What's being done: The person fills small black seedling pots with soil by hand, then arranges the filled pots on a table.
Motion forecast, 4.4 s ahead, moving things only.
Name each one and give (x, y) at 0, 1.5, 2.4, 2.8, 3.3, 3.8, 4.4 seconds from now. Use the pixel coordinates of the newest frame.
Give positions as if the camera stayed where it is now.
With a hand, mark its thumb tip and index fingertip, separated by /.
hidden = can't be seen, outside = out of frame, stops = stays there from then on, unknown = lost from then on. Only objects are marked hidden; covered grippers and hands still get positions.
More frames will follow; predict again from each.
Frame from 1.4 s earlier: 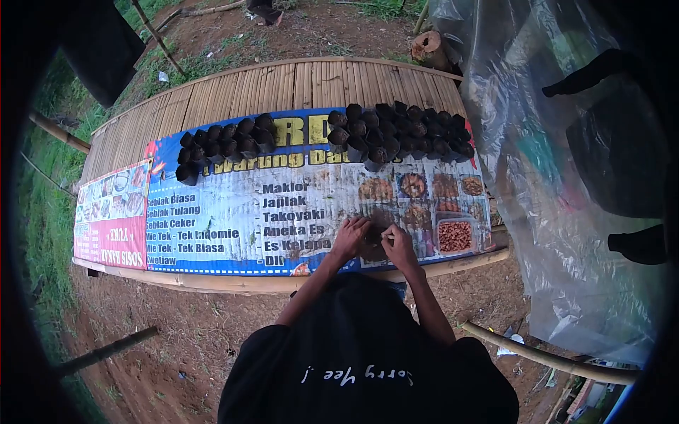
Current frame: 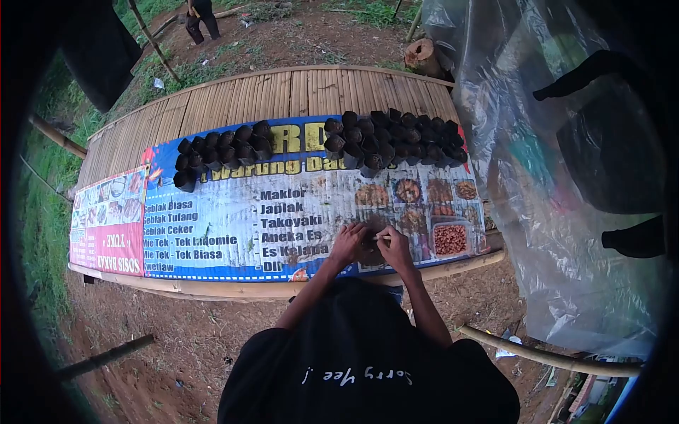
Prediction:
left hand: (368, 249)/(369, 228) (366, 252)/(369, 228) (354, 250)/(351, 228) (355, 249)/(352, 227) (358, 250)/(353, 232) (364, 252)/(359, 239) (371, 253)/(359, 238)
right hand: (380, 238)/(382, 235) (386, 238)/(388, 235) (455, 241)/(460, 233) (456, 239)/(456, 232) (462, 236)/(463, 232) (469, 236)/(468, 232) (467, 229)/(462, 228)

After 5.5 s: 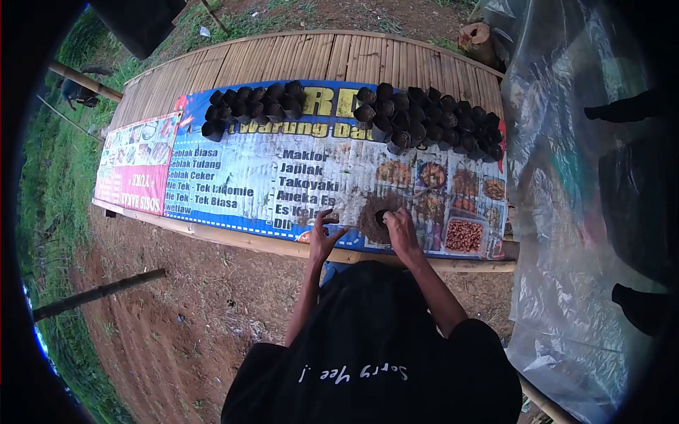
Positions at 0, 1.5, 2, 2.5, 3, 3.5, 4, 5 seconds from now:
small black seedling pot: (383, 218) (388, 220) (385, 220) (387, 222) (387, 220) (387, 219) (384, 219) (398, 209)
left hand: (346, 230)/(331, 211) (328, 217)/(314, 200) (325, 214)/(312, 199) (338, 213)/(326, 195) (369, 227)/(367, 204) (368, 225)/(365, 205) (377, 217)/(370, 215) (385, 206)/(385, 204)
right hand: (390, 221)/(385, 219) (387, 218)/(395, 211) (385, 219)/(397, 212) (384, 219)/(398, 213) (384, 218)/(396, 211) (385, 215)/(396, 212) (395, 216)/(400, 217) (406, 210)/(407, 211)

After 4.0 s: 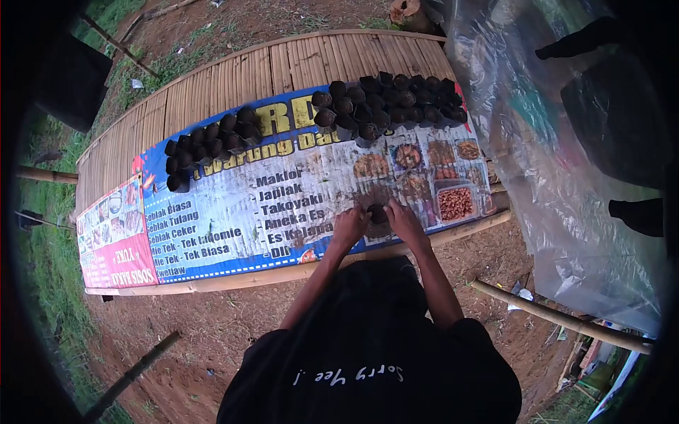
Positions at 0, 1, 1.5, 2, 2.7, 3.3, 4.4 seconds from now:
small black seedling pot: (378, 214) (386, 201) stops
left hand: (370, 214)/(362, 214) (374, 202)/(373, 200) (380, 206)/(371, 211) (376, 207)/(371, 206) (375, 201)/(370, 202) (380, 201)/(372, 203) (380, 198)/(370, 200)
right hand: (387, 208)/(392, 208) (395, 199)/(397, 199) (392, 195)/(397, 195) (393, 201)/(394, 194) (390, 203)/(396, 200) (392, 204)/(399, 204) (387, 206)/(394, 206)

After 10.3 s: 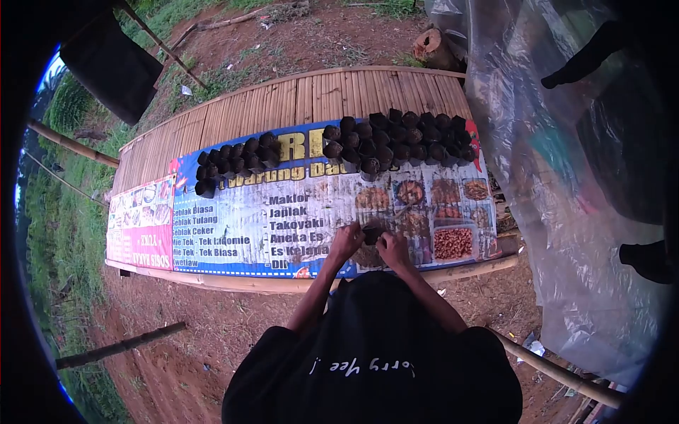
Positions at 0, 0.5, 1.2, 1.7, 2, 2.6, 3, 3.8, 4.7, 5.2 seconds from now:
left hand: (362, 233)/(358, 233) (365, 240)/(360, 242) (365, 239)/(360, 240) (361, 235)/(356, 236) (366, 244)/(358, 247) (363, 243)/(358, 242) (363, 244)/(358, 241) (364, 239)/(358, 237) (359, 242)/(356, 239) (362, 234)/(358, 231)

